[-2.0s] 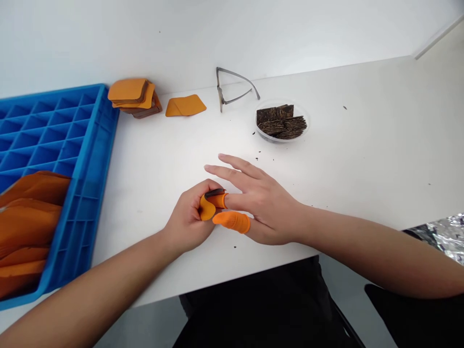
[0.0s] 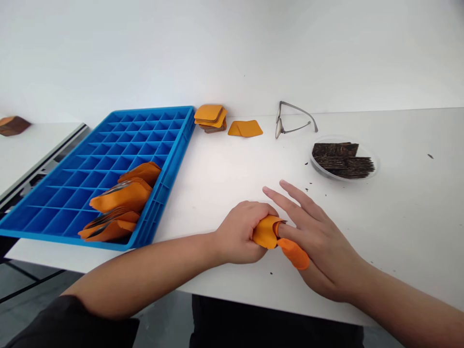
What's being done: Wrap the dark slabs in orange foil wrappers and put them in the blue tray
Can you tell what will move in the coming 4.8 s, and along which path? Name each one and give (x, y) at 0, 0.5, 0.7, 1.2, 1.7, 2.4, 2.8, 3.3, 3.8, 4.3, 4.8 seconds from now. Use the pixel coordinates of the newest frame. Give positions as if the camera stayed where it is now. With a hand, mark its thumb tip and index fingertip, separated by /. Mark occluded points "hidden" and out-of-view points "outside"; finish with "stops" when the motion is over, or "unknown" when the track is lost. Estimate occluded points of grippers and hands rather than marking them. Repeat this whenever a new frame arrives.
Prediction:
left hand: (267, 239)/(275, 228) (269, 240)/(275, 228) (271, 240)/(276, 228) (263, 226)/(269, 226) (262, 224)/(268, 226) (264, 225)/(269, 227) (268, 221)/(269, 224) stops
right hand: (284, 242)/(276, 242) (278, 248)/(276, 244) (275, 251)/(275, 243) (370, 148)/(366, 133) (339, 158)/(331, 156) (348, 149)/(335, 152) (354, 146)/(340, 148) (347, 148)/(341, 147) (344, 147)/(344, 148) (353, 145)/(351, 135) (345, 145)/(350, 145)

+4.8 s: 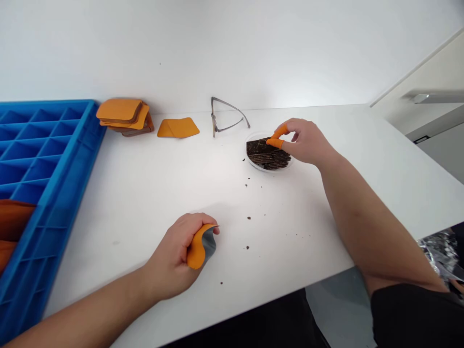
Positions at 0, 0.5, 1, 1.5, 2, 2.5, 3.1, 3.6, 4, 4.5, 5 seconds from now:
orange foil wrapper: (201, 246) (202, 246) (201, 247) (198, 239) (199, 240) (199, 231) (200, 234) (201, 236) (202, 242) (199, 236) (196, 241)
dark slab: (270, 142) (266, 142) (266, 140) (234, 197) (218, 231) (216, 232) (215, 225) (214, 227) (212, 238) (207, 231) hidden
left hand: (211, 237)/(215, 236) (211, 236)/(216, 236) (210, 237)/(216, 237) (209, 236)/(212, 232) (213, 243)/(217, 234) (211, 240)/(213, 222) (209, 243)/(216, 227) (209, 244)/(216, 226) (209, 247)/(214, 239) (210, 244)/(216, 222) (209, 247)/(219, 225)
right hand: (269, 143)/(272, 142) (270, 143)/(267, 143) (272, 137)/(270, 136) (255, 182)/(259, 191) (238, 224)/(235, 235) (227, 246)/(223, 250) (231, 237)/(219, 236) (224, 244)/(222, 244) (217, 245)/(222, 253) (215, 243)/(218, 236) (215, 248)/(210, 236)

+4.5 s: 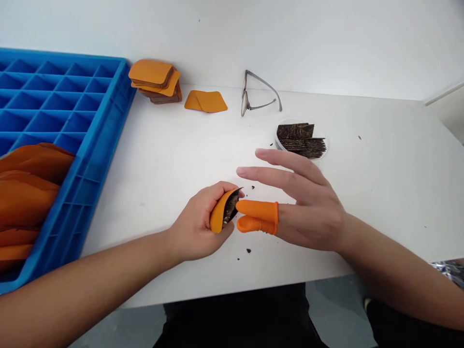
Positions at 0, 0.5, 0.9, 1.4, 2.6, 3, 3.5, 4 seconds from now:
orange foil wrapper: (223, 210) (222, 213) (226, 211) (240, 199) (241, 196) (244, 190) (235, 192) (248, 185)
left hand: (232, 219)/(242, 200) (232, 221)/(246, 202) (236, 216)/(256, 194) (236, 201)/(241, 196) (233, 198)/(235, 195) (232, 194)/(234, 189) (237, 197)/(237, 191) (233, 195)/(235, 188)
right hand: (246, 217)/(249, 211) (242, 223)/(238, 211) (258, 200)/(247, 207) (262, 193)/(248, 195) (256, 193)/(247, 189) (264, 188)/(249, 185) (259, 191)/(245, 187) (265, 185)/(254, 178)

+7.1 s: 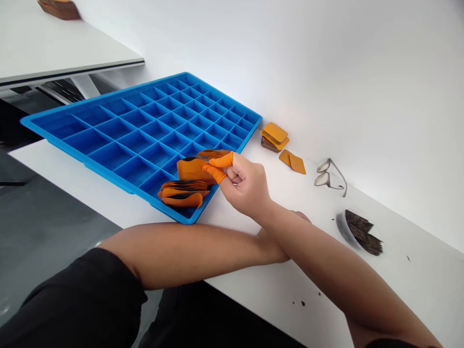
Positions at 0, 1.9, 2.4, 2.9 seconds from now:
right hand: (212, 173)/(222, 181) (216, 169)/(220, 183) (212, 172)/(206, 182) (211, 166)/(194, 175)

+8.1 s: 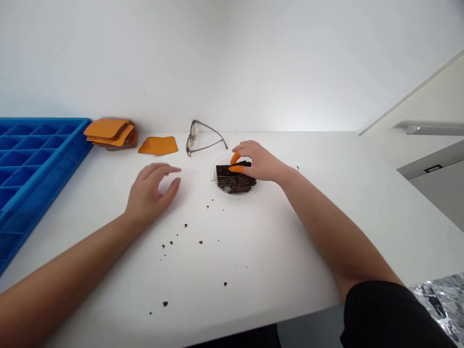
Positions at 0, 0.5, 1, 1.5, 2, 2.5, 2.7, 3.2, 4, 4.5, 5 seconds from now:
orange foil wrapper: (163, 146) (165, 145) (165, 150) (146, 131) (130, 157) (173, 206) (177, 216) (167, 244) (175, 214) (201, 211) (205, 235)
left hand: (178, 178)/(179, 170) (175, 149)/(153, 136) (161, 142)/(145, 129) (127, 127)/(125, 134) (132, 202)/(153, 213) (202, 209)/(205, 202) (180, 219)/(184, 204) (157, 245)/(147, 249) (172, 226)/(166, 247) (170, 225)/(174, 248) unknown
right hand: (233, 169)/(233, 166) (234, 168)/(233, 166) (236, 159)/(234, 158) (232, 147)/(229, 141) (205, 214)/(191, 183) (199, 208)/(203, 203) (209, 202)/(204, 209) (200, 237)/(167, 225) (215, 206)/(200, 212) (199, 227)/(187, 232) (195, 228)/(215, 238)

